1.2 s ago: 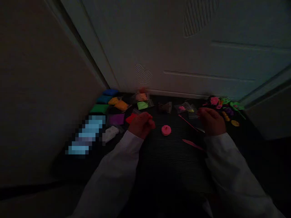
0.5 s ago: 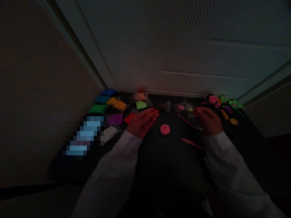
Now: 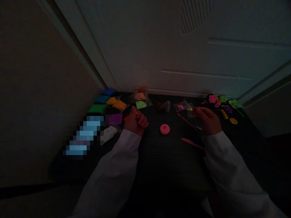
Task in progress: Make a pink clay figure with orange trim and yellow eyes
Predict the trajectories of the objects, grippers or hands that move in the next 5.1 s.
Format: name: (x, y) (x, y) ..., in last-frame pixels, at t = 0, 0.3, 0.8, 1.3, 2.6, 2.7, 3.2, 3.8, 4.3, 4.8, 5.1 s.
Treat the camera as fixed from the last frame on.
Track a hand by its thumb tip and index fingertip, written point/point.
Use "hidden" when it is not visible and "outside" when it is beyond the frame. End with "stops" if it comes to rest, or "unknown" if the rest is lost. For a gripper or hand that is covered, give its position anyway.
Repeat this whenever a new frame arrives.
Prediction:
small orange clay piece: (149, 111) (148, 110) (146, 109) hidden hidden hidden hidden (153, 114) (147, 117) (141, 119) (155, 119)
left hand: (136, 105)/(139, 119) (146, 111)/(145, 110) (148, 112)/(147, 112) (145, 110)/(146, 111) (148, 112)/(145, 115) (146, 110)/(144, 115) (147, 112)/(145, 111) (151, 116)/(150, 112) (141, 107)/(143, 117) (140, 106)/(142, 118) (154, 115)/(154, 118)
right hand: (197, 109)/(194, 109) (197, 110)/(194, 109) (196, 110)/(194, 109) (196, 110)/(194, 109) (196, 110)/(194, 109) (196, 110)/(194, 109) (195, 110)/(194, 109) (195, 110)/(193, 109) (195, 110)/(193, 110) (191, 112)/(189, 112) (190, 113)/(187, 113)

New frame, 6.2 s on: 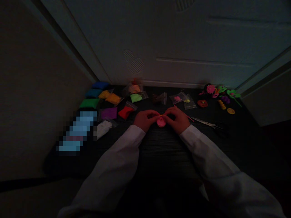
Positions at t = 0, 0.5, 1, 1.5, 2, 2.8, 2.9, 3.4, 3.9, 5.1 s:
round pink clay figure: (161, 122) (161, 122) (161, 122) (161, 122) (161, 122) (166, 114) stops
small orange clay piece: (161, 115) (161, 116) (161, 115) (162, 115) (148, 107) (153, 107) (157, 113) (169, 160) (168, 184) hidden
left hand: (161, 117)/(161, 116) (161, 117)/(160, 116) (161, 117)/(159, 117) (161, 116)/(160, 116) (147, 107)/(147, 105) (155, 109)/(152, 110) (158, 116)/(155, 114) (167, 158)/(171, 162) (169, 187)/(164, 177) (148, 107)/(146, 107)
right hand: (164, 116)/(164, 116) (165, 116)/(164, 116) (165, 116)/(164, 116) (165, 116)/(164, 116) (161, 130)/(159, 113) (167, 115)/(169, 103) (170, 115)/(169, 106) (172, 165)/(167, 161) (172, 193)/(166, 183) (162, 166)/(157, 146)

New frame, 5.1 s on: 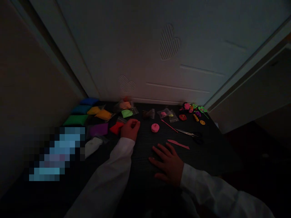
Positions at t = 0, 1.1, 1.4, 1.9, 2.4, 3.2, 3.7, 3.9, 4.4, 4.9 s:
right hand: (155, 177)/(150, 158) (154, 163)/(152, 149) (155, 176)/(148, 157) (155, 176)/(149, 154) (155, 173)/(150, 152) (157, 155)/(154, 150) (151, 166)/(149, 149) (150, 168)/(149, 147) (149, 166)/(150, 147) (146, 172)/(145, 151)

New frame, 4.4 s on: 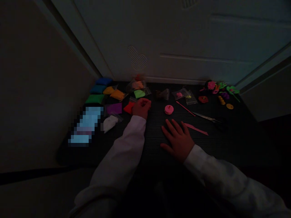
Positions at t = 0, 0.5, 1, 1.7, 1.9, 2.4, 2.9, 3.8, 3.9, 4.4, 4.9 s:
small orange clay piece: hidden hidden hidden hidden hidden hidden (161, 129) (164, 131) (163, 131) (163, 139) (163, 140)
right hand: (161, 146)/(162, 128) (157, 150)/(157, 131) (158, 149)/(159, 130) (160, 148)/(161, 130) (160, 150)/(160, 131) (160, 148)/(160, 130) (161, 144)/(162, 128) (167, 137)/(168, 128) (166, 135)/(167, 129) (166, 141)/(166, 138) (158, 128)/(162, 130)

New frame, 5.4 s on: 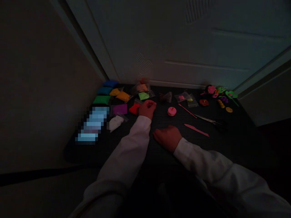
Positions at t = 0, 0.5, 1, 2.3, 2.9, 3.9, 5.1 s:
bag of white clay: (116, 123) (116, 123) (120, 120) (151, 118) (149, 122) (152, 124) (156, 130)
left hand: (156, 103)/(155, 104) (156, 102)/(155, 103) (122, 126)/(120, 118) (154, 129)/(153, 128) (154, 130)/(154, 132) (154, 132)/(152, 123) (160, 135)/(159, 124)
right hand: (157, 132)/(161, 134) (159, 129)/(164, 131) (164, 123)/(167, 129) (157, 130)/(157, 130) (157, 129)/(156, 131) (162, 126)/(159, 125) (161, 130)/(158, 128)

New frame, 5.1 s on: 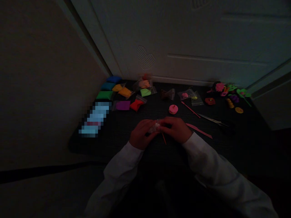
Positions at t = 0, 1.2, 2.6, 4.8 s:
right hand: (159, 128)/(157, 126) (161, 131)/(157, 122) (168, 122)/(166, 123) (165, 127)/(162, 119)

